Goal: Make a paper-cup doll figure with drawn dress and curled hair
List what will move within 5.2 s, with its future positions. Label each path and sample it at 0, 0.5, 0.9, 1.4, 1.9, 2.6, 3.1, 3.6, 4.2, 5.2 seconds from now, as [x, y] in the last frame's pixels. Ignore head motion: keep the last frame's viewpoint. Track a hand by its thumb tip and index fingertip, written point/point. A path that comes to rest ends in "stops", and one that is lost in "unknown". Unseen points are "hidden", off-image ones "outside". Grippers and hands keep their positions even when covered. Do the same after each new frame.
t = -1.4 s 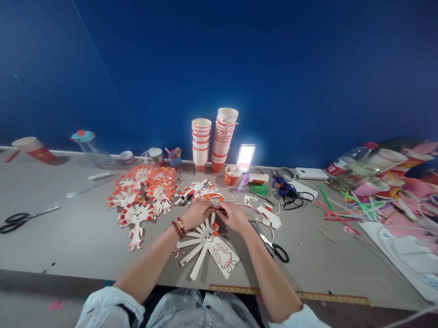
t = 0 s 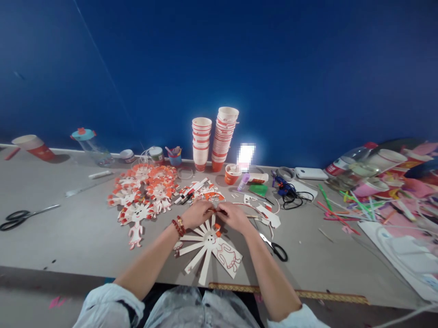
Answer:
paper-cup doll cutout with drawn dress and hair strips: [214, 247] [215, 246] [214, 242] [212, 241] [212, 240] [214, 238] [214, 238] [215, 237] [215, 236] [224, 235]
left hand: [212, 211]/[213, 214] [214, 212]/[212, 214] [215, 213]/[212, 214] [214, 212]/[213, 214] [213, 212]/[213, 215] [214, 212]/[213, 213] [214, 212]/[214, 216] [214, 214]/[214, 216] [213, 216]/[215, 217] [209, 206]/[212, 203]

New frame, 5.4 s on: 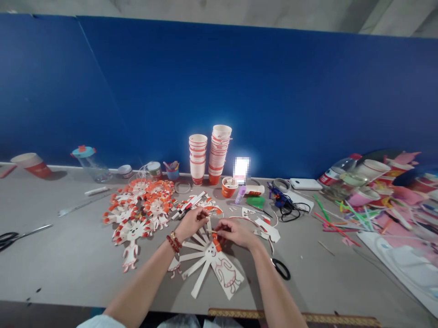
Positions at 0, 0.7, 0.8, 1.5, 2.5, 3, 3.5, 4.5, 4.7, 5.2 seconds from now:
paper-cup doll cutout with drawn dress and hair strips: [214, 259] [211, 266] stops
left hand: [209, 220]/[209, 217] [212, 224]/[215, 223] [213, 224]/[215, 223] [212, 223]/[215, 217] [211, 223]/[213, 224] [212, 220]/[210, 226] stops
right hand: [218, 231]/[218, 231] [217, 226]/[215, 223] [217, 226]/[215, 223] [217, 226]/[214, 225] [218, 225]/[216, 228] [216, 224]/[216, 229] [215, 226]/[215, 229] stops

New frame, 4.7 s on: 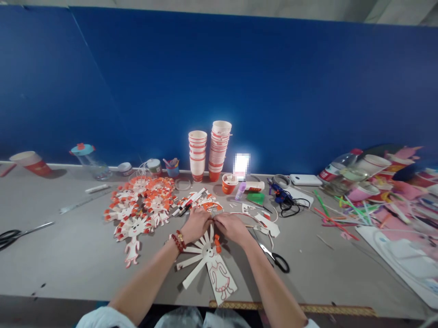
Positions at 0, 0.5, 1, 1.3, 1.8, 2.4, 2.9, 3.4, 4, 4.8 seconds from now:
paper-cup doll cutout with drawn dress and hair strips: [212, 261] [212, 260] [214, 262] [215, 261] [218, 265] [215, 266] [220, 266] [218, 266] [216, 264] [216, 260]

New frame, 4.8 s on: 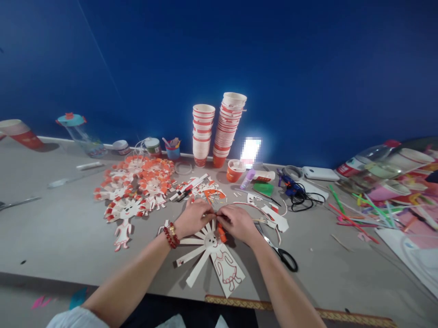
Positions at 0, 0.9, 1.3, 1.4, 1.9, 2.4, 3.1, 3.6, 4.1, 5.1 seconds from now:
paper-cup doll cutout with drawn dress and hair strips: [216, 251] [216, 249] [217, 249] [216, 248] [215, 250] [215, 251] [222, 245] [211, 252] [208, 259] [209, 258]
thin wooden stick: [217, 214] [218, 216] [217, 218] [217, 218] [217, 220] [218, 221] [227, 214] [225, 221] [217, 211] [215, 210]
left hand: [214, 216]/[212, 219] [215, 216]/[214, 220] [215, 217]/[214, 219] [215, 218]/[214, 219] [214, 219]/[216, 224] [212, 221]/[215, 225] [211, 212]/[213, 204] [207, 205]/[212, 206] [210, 213]/[220, 203] [210, 211]/[213, 213]
right hand: [219, 217]/[219, 220] [220, 219]/[221, 221] [220, 219]/[221, 222] [221, 219]/[222, 222] [223, 222]/[223, 224] [223, 223]/[222, 226] [230, 215]/[230, 218] [234, 218]/[239, 225] [221, 214]/[216, 210] [221, 213]/[217, 216]

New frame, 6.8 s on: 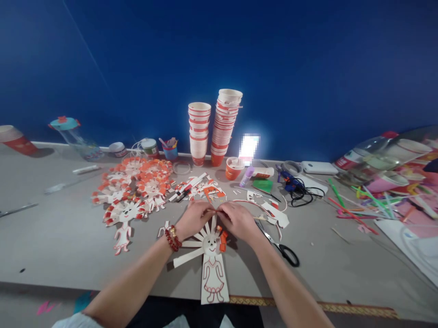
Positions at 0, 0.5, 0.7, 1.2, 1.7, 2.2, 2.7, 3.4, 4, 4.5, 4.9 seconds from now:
left hand: [214, 210]/[215, 216] [216, 212]/[214, 219] [215, 212]/[214, 219] [214, 214]/[213, 217] [215, 213]/[215, 218] [214, 213]/[216, 217] [214, 215]/[215, 218] [214, 215]/[216, 213] [215, 217]/[217, 213] [213, 218]/[217, 216] [212, 220]/[215, 217]
right hand: [219, 212]/[219, 216] [220, 214]/[222, 221] [219, 215]/[222, 221] [219, 215]/[221, 219] [220, 214]/[222, 219] [220, 215]/[222, 221] [221, 217]/[222, 221] [220, 218]/[221, 221] [219, 218]/[220, 221] [219, 221]/[219, 223] [220, 222]/[217, 222]

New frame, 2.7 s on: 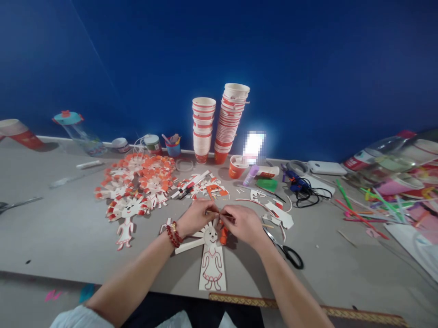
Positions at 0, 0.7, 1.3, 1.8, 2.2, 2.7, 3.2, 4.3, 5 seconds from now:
thin wooden stick: [217, 213] [220, 214] [219, 215] [220, 217] [219, 217] [221, 213] [223, 209] [218, 207] [217, 204]
left hand: [217, 213]/[218, 217] [216, 214]/[219, 212] [218, 216]/[220, 212] [216, 217]/[220, 215] [214, 218]/[218, 216] [213, 219]/[217, 218] [214, 215]/[218, 209] [212, 208]/[218, 206] [219, 205]/[221, 205]
right hand: [223, 216]/[225, 220] [223, 217]/[224, 220] [222, 217]/[222, 220] [221, 220]/[221, 222] [222, 221]/[220, 221] [224, 223]/[220, 224] [232, 217]/[228, 212] [232, 209]/[223, 207] [226, 205]/[220, 205]

